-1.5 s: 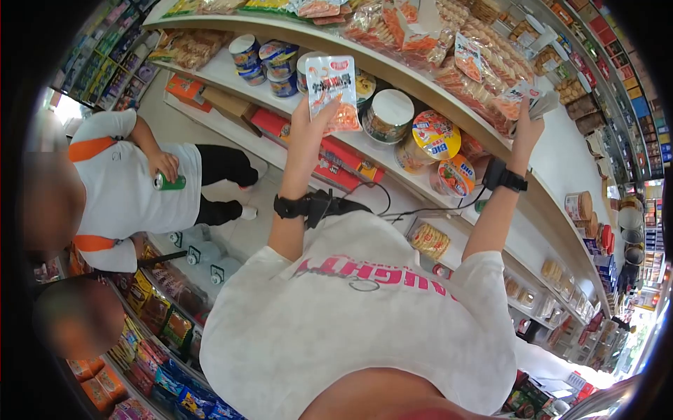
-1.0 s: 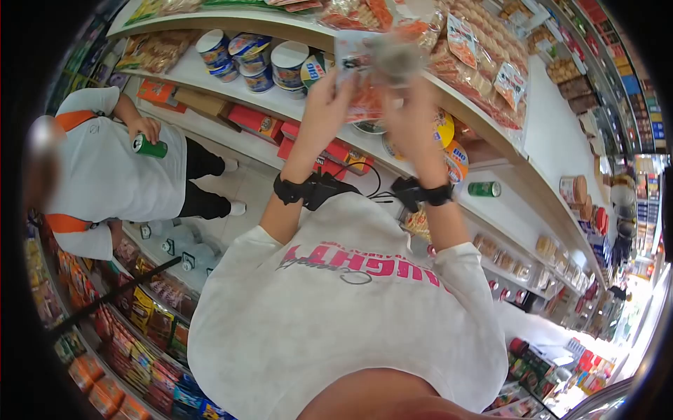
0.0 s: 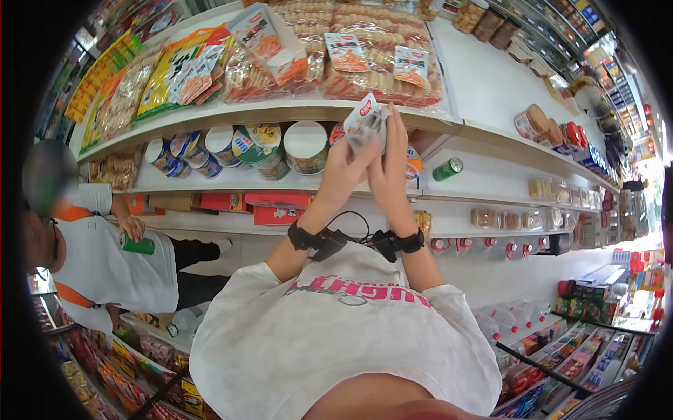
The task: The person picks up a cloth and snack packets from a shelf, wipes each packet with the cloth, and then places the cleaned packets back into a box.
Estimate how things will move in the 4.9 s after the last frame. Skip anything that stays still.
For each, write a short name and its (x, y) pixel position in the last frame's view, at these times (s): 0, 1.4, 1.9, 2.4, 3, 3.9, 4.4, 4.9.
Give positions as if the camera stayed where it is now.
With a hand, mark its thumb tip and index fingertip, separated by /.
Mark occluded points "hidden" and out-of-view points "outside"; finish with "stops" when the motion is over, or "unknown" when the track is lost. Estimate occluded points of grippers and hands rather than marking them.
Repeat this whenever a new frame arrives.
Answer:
grey cloth: (367, 128) (345, 177) (255, 137) (200, 96) (404, 47) (279, 168) (274, 152) (310, 145)
white and orange snack packet: (364, 121) (326, 135) (228, 140) (190, 77) stops
white and orange snack packet: (411, 65) (411, 65) (411, 65) (411, 65) (404, 61) (265, 117) (271, 137) (277, 146)
left hand: (373, 142)/(374, 127) (336, 128)/(357, 124) (228, 130)/(230, 127) (178, 99)/(180, 92) (186, 93)/(181, 87) (241, 117)/(264, 104) (246, 140)/(277, 118) (245, 135)/(247, 118)
right hand: (372, 142)/(381, 112) (353, 189)/(340, 155) (247, 142)/(250, 138) (193, 97)/(196, 95) (390, 47)/(407, 46) (283, 170)/(272, 151) (263, 157)/(250, 112) (280, 168)/(280, 149)

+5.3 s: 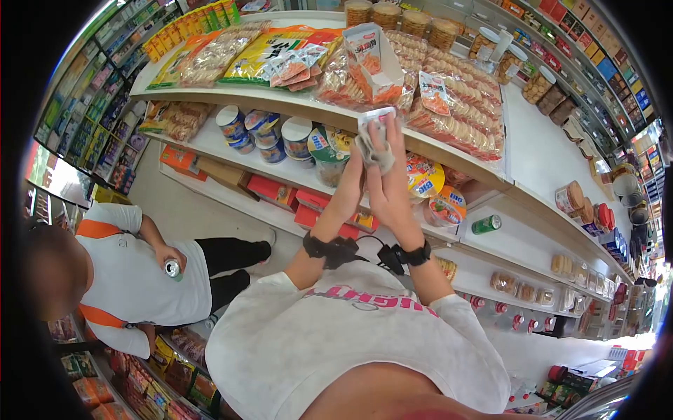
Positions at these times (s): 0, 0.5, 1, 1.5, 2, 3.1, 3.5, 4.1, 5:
grey cloth: (375, 150) (370, 155) (354, 145) (320, 121) (312, 87) (373, 125) (404, 150) (450, 143) (372, 139)
white and orange snack packet: (376, 128) (344, 143) (334, 132) (290, 121) (295, 75) (299, 63) stops
white and orange snack packet: hidden hidden hidden hidden hidden (360, 45) (366, 44) (392, 136) (324, 131)
left hand: (350, 144)/(373, 131) (318, 139)/(341, 140) (336, 137)/(345, 131) (266, 115)/(286, 104) (283, 88)/(276, 78) (356, 41)/(350, 33) (364, 36)/(359, 30) (390, 112)/(392, 104) (310, 102)/(315, 104)
right hand: (368, 165)/(374, 123) (351, 162)/(351, 154) (343, 158)/(348, 125) (316, 123)/(318, 115) (305, 82)/(308, 85) (366, 120)/(369, 115) (397, 144)/(398, 136) (459, 136)/(456, 130) (366, 133)/(372, 126)

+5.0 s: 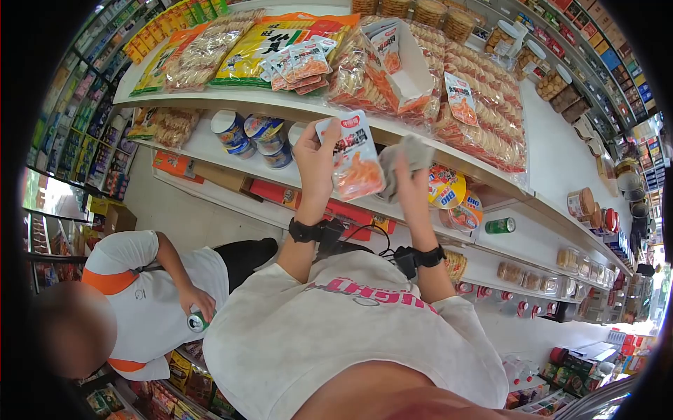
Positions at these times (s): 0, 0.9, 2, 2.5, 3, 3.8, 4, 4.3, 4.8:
grey cloth: (404, 161) (444, 213) (500, 248) (484, 247) (431, 192) (326, 63) (326, 64) (393, 50) (393, 55)
white and orange snack packet: (351, 155) (413, 176) (482, 200) (471, 211) (400, 170) (303, 55) (310, 62) stops
left hand: (334, 120)/(338, 120) (417, 183)/(433, 172) (501, 217)/(501, 211) (487, 215)/(490, 211) (398, 148)/(404, 154) (289, 57)/(283, 51) (299, 64)/(293, 60) (297, 70)/(288, 63) (299, 93)/(302, 87)
right hand: (399, 155)/(401, 143) (431, 201)/(438, 168) (488, 254)/(509, 228) (478, 253)/(475, 235) (419, 199)/(415, 191) (312, 67)/(327, 65) (313, 71)/(327, 45) (386, 56)/(387, 38) (393, 63)/(390, 47)

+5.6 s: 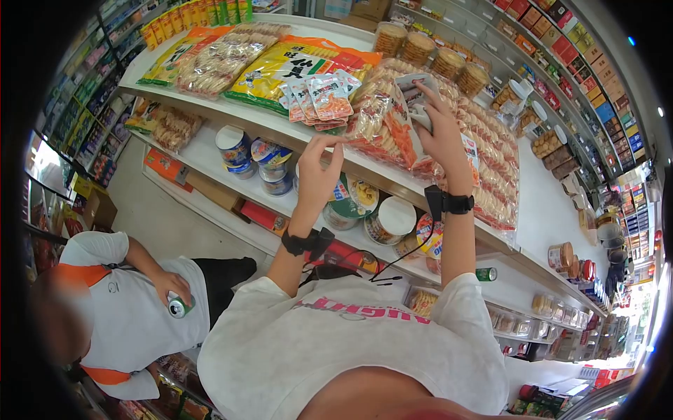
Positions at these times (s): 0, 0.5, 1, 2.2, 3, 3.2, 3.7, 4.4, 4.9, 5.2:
grey cloth: (421, 113) (418, 116) (473, 147) (492, 279) (506, 291) (500, 285) (503, 279) (377, 184) (352, 130) (382, 155)
white and orange snack packet: hidden hidden hidden (483, 250) (489, 286) (486, 277) (497, 252) (342, 155) (322, 106) (328, 94)
left hand: (340, 146)/(343, 140) (334, 153)/(338, 147) (379, 171)/(360, 135) (481, 268)/(480, 231) (494, 295)/(495, 282) (496, 288)/(497, 278) (491, 267)/(488, 244) (350, 172)/(359, 168) (325, 118)/(315, 103) (326, 102)/(304, 83)
right hand: (422, 122)/(418, 107) (417, 123)/(418, 110) (463, 146)/(473, 126) (491, 266)/(487, 256) (503, 285)/(512, 277) (498, 289)/(496, 279) (501, 277)/(504, 263) (373, 189)/(371, 172) (367, 128)/(368, 112) (390, 147)/(389, 132)

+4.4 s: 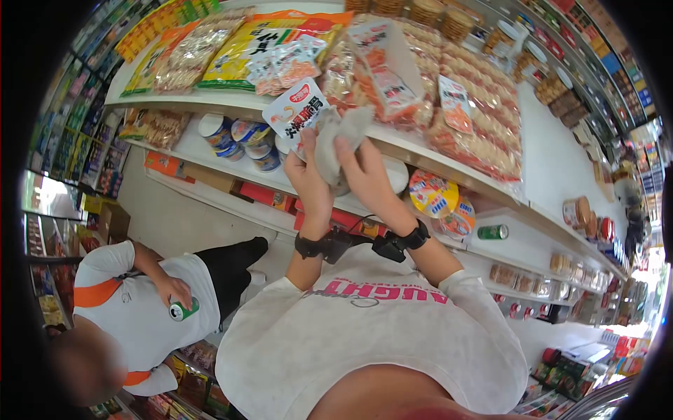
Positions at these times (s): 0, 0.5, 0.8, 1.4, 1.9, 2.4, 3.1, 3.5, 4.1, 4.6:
grey cloth: (339, 142) (309, 91) (342, 110) (422, 98) (407, 112) (402, 111) (388, 109) (408, 72) (385, 77) (421, 90)
white and orange snack packet: (300, 118) (281, 75) (291, 62) (299, 83) (300, 69) (302, 72) stops
white and orange snack packet: hidden hidden hidden hidden hidden (384, 35) (384, 35) (380, 39) (370, 45) hidden
open white and orange snack box: (386, 70) (386, 70) (386, 70) (386, 66) (389, 71) (385, 70) (394, 70) (392, 74) (395, 78) (425, 87)
left hand: (305, 133)/(317, 128) (280, 85)/(271, 73) (286, 69)/(262, 56) (307, 95)/(296, 75) (309, 84)/(300, 60) (298, 90)/(297, 85) (333, 98)/(319, 70) (373, 119)/(375, 94) (365, 124)/(364, 104) (384, 133)/(378, 96)
right hand: (333, 148)/(331, 130) (324, 86)/(323, 69) (350, 100)/(348, 85) (413, 95)/(422, 70) (403, 124)/(407, 90) (398, 120)/(404, 101) (379, 114)/(381, 93) (400, 79)/(408, 47) (381, 83)/(389, 52) (416, 85)/(435, 57)

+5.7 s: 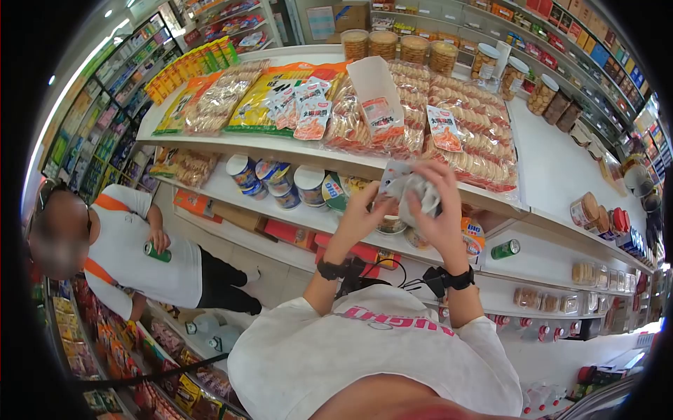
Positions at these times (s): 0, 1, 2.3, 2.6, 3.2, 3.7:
grey cloth: (419, 196) hidden (447, 216) (391, 187) (311, 147) (387, 117)
white and orange snack packet: (395, 181) (497, 245) (454, 188) (374, 166) (276, 120) (279, 116)
left hand: (392, 204)/(388, 187) (471, 261)/(465, 229) (433, 201)/(442, 204) (357, 173)/(375, 176) (288, 141)/(280, 130) (285, 135)/(277, 125)
right hand: (412, 196)/(418, 167) (477, 238)/(480, 223) (437, 222)/(456, 185) (385, 185)/(395, 156) (304, 145)/(311, 136) (377, 109)/(394, 93)

